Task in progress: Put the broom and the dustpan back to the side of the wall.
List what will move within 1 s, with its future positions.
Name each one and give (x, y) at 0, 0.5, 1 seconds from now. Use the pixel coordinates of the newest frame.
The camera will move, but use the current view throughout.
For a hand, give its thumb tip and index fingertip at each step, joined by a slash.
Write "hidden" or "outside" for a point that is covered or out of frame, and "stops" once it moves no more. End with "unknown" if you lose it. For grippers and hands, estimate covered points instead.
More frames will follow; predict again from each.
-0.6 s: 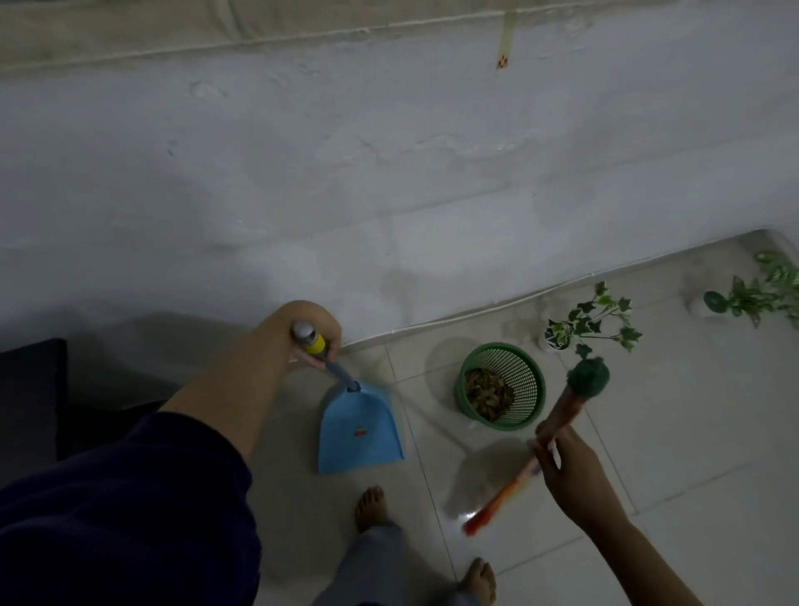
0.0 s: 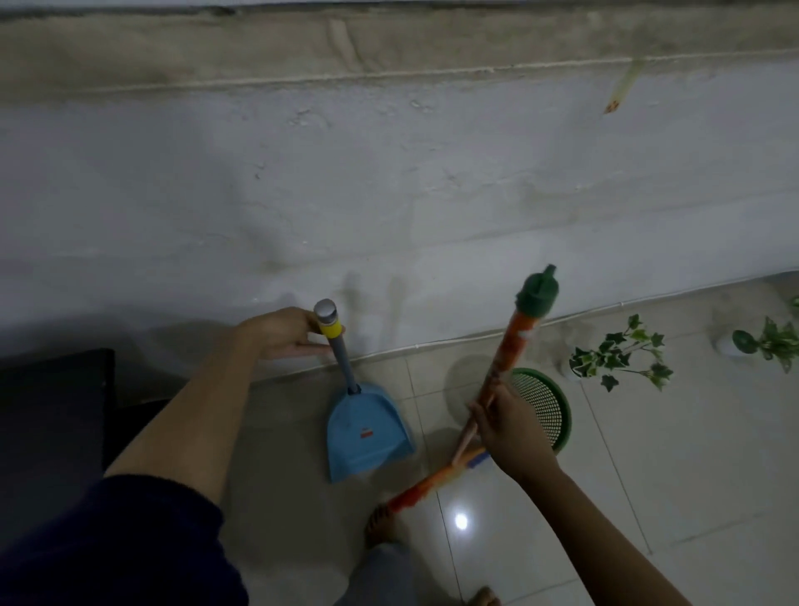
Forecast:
blue long-handled dustpan: (365, 422) (343, 412) (343, 414)
orange-handled broom: (484, 400) (436, 332) (428, 325)
right hand: (467, 401)/(474, 403) (424, 326)/(433, 331) (412, 310)/(425, 313)

